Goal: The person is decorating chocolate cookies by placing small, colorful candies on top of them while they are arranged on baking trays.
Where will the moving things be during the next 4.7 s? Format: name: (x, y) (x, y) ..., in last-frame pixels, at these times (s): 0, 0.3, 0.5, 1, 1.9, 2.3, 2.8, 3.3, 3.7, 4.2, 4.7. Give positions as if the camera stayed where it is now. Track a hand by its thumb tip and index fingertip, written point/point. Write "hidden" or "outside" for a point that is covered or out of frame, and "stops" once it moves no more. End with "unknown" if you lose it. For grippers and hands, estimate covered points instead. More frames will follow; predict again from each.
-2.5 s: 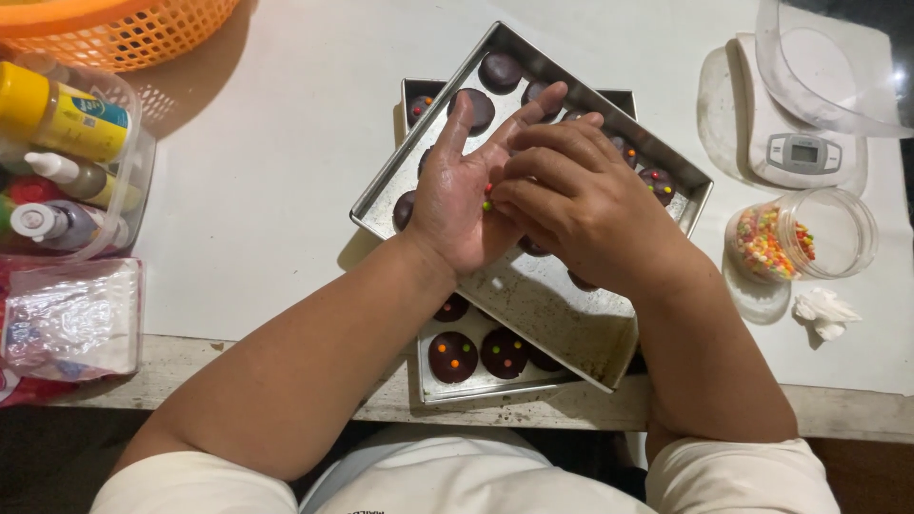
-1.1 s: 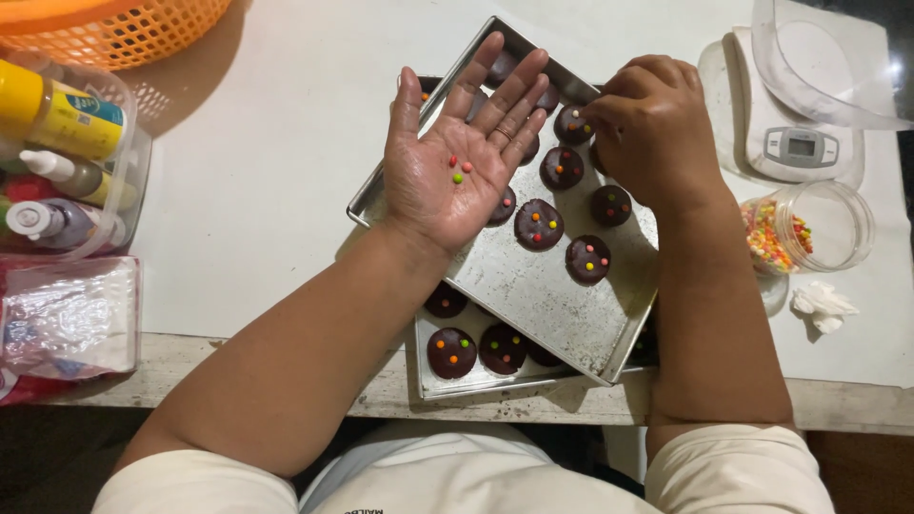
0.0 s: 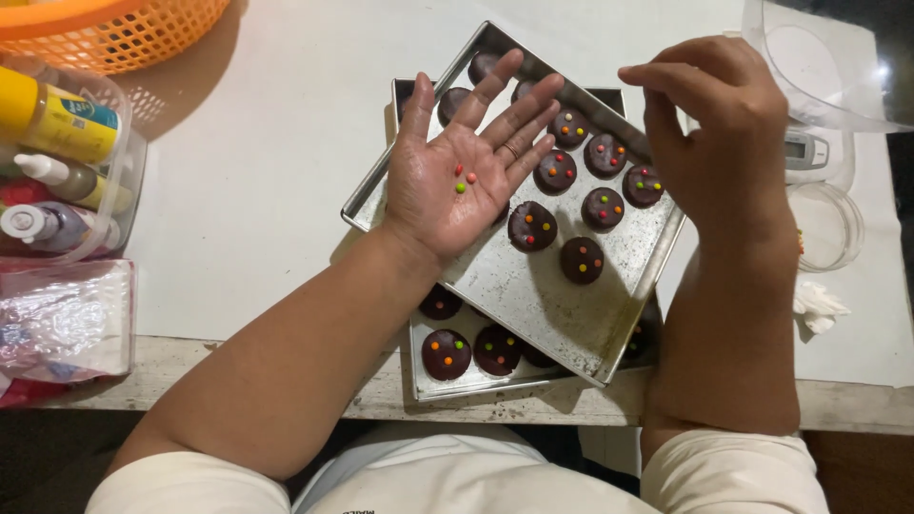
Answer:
green candy bead: (460, 187) (470, 198) hidden hidden (488, 220) (487, 220) (486, 219) (450, 181) stops
left hand: (424, 71)/(517, 56) (442, 80)/(538, 71) (453, 95)/(559, 91) (451, 102)/(556, 92) (453, 98)/(553, 97) (455, 105)/(552, 95) (453, 105)/(551, 94) (398, 65)/(494, 41) (399, 74)/(489, 53) stops
right hand: (658, 73)/(625, 76) (559, 204)/(529, 178) (529, 221)/(471, 195) (527, 244)/(485, 229) (531, 228)/(494, 205) (535, 218)/(496, 206) (516, 214)/(509, 205) (646, 95)/(655, 104) (590, 91)/(584, 83) (548, 94)/(547, 89) (538, 91)/(538, 86)

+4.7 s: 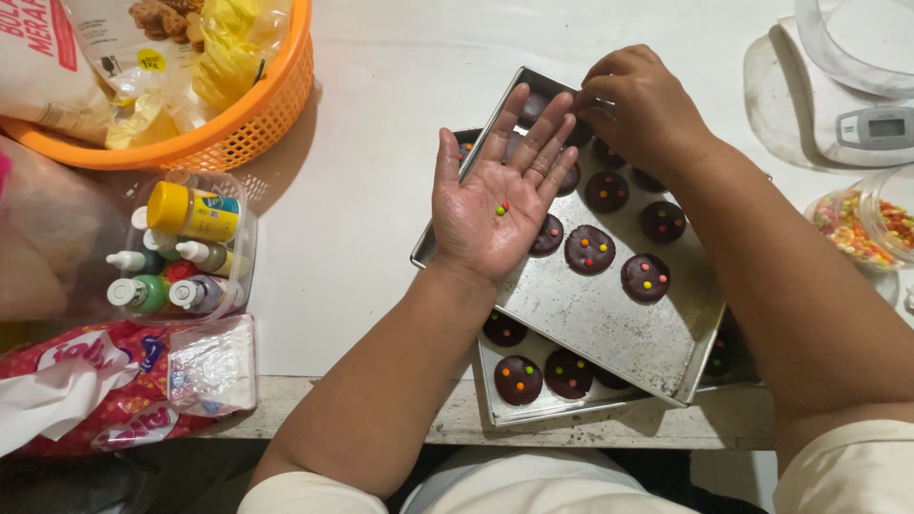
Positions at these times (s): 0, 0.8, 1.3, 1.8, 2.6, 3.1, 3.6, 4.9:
left hand: (447, 123)/(524, 89) (447, 124)/(524, 89) (450, 121)/(528, 88) (453, 118)/(542, 86) (445, 125)/(522, 92) (447, 125)/(522, 94) (447, 126)/(523, 92) (442, 129)/(514, 94)
right hand: (579, 109)/(578, 104) (600, 112)/(579, 115) (569, 105)/(572, 101) (524, 194)/(510, 193) (606, 115)/(610, 112) (595, 119)/(594, 116) (611, 123)/(595, 121) (557, 105)/(569, 102)

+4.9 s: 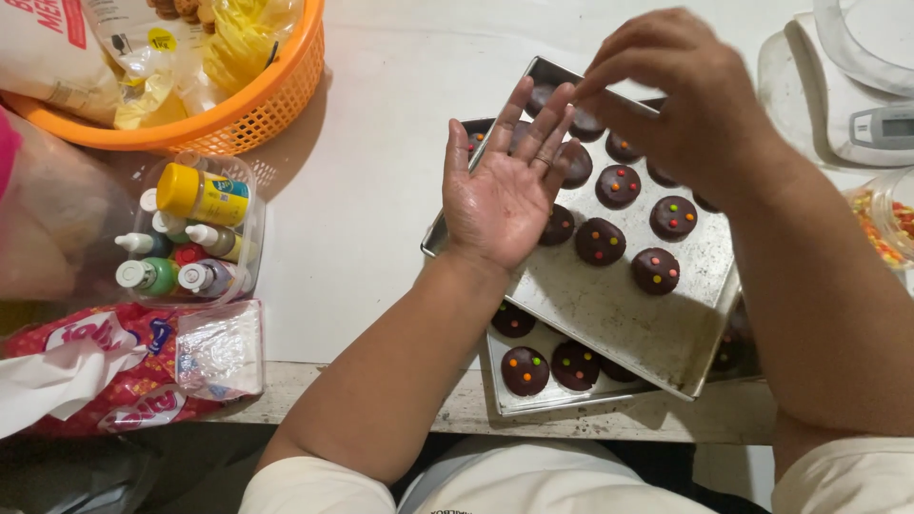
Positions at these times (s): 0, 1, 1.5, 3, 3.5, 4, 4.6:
left hand: (454, 117)/(528, 83) (448, 116)/(519, 82) (445, 117)/(518, 81) (390, 95)/(453, 48) (395, 94)/(461, 48) (498, 116)/(581, 97) (533, 128)/(595, 101)
right hand: (572, 95)/(585, 92) (604, 115)/(591, 118) (605, 99)/(594, 97) unknown

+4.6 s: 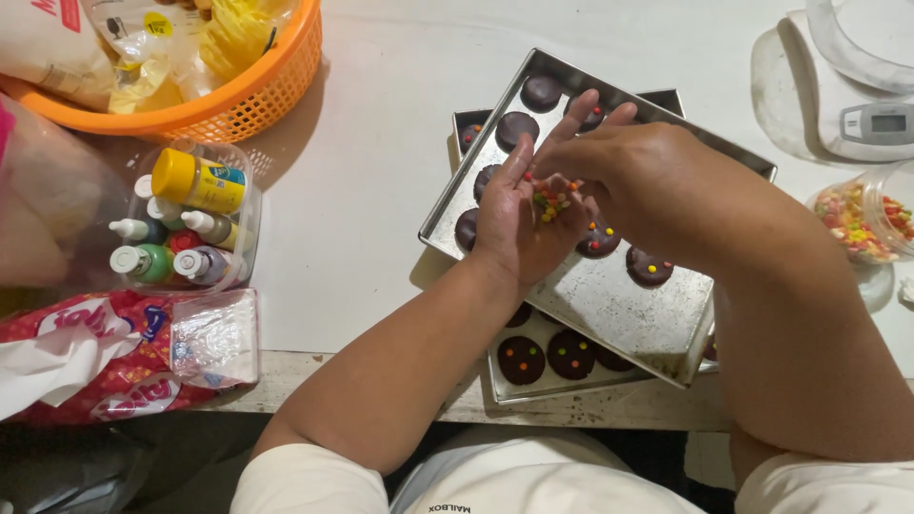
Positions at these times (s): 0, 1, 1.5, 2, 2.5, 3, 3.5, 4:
handful of colorful candies: (551, 198) (553, 201) (488, 159) stops
left hand: (532, 126)/(593, 100) (537, 124)/(602, 96) (458, 94)/(502, 50) (465, 96)/(513, 54) (465, 96)/(513, 54) (457, 92)/(518, 56) (454, 93)/(520, 58) (449, 95)/(512, 58)
right hand: (605, 194)/(547, 197) (585, 185)/(587, 187) (593, 101)/(597, 99) (574, 124)/(588, 145) (583, 140)/(566, 153) (537, 148)/(530, 139) (522, 152)/(524, 156) (589, 146)/(588, 145)

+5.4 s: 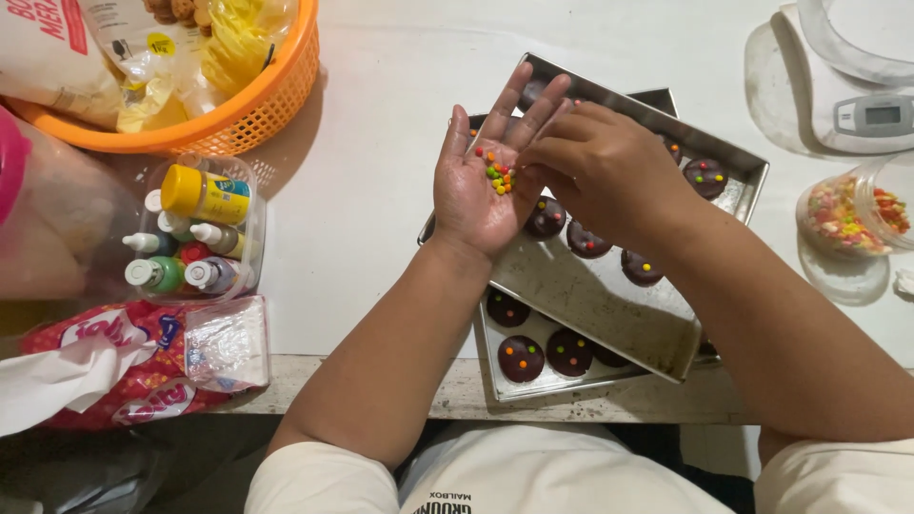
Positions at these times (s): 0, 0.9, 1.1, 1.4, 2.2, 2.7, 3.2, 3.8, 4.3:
left hand: (458, 101)/(525, 70) (466, 104)/(533, 73) (467, 103)/(534, 75) (467, 104)/(535, 76) (452, 105)/(514, 73) (453, 106)/(515, 74) (452, 103)/(514, 70) (470, 99)/(545, 74) (470, 100)/(544, 74)
right hand: (527, 162)/(521, 165) (531, 178)/(496, 161) (536, 181)/(497, 158) (531, 179)/(526, 173) (559, 151)/(568, 156) (595, 162)/(563, 161) (779, 2)/outside (534, 161)/(526, 170) (532, 152)/(520, 168)

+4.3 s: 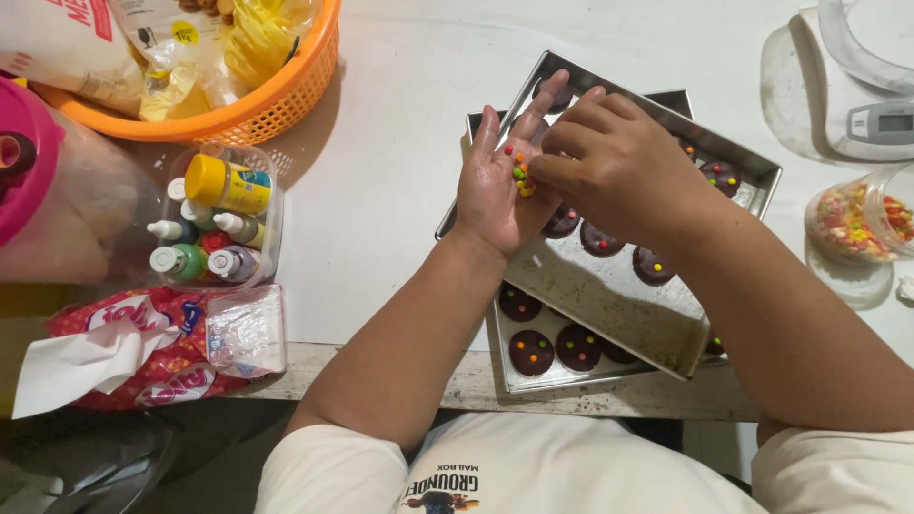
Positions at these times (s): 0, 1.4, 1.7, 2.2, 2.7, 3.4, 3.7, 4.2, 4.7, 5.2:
handful of colorful candies: (520, 171) (483, 162) (484, 161) (490, 160) (496, 159) (485, 162) (487, 162) (487, 162) (490, 159) (483, 147)
left hand: (490, 99)/(565, 75) (438, 98)/(489, 58) (442, 97)/(493, 57) (452, 94)/(508, 56) (461, 92)/(519, 60) (441, 98)/(494, 57) (442, 98)/(495, 57) (444, 97)/(497, 57) (447, 93)/(505, 56) (448, 92)/(510, 52)
right hand: (551, 153)/(539, 168) (552, 71)/(556, 77) (567, 74)/(554, 80) (534, 76)/(534, 65) (515, 133)/(502, 149) (572, 79)/(576, 73) (563, 75)/(569, 74) (579, 78)/(564, 80) (523, 129)/(521, 125) (508, 158)/(498, 167)

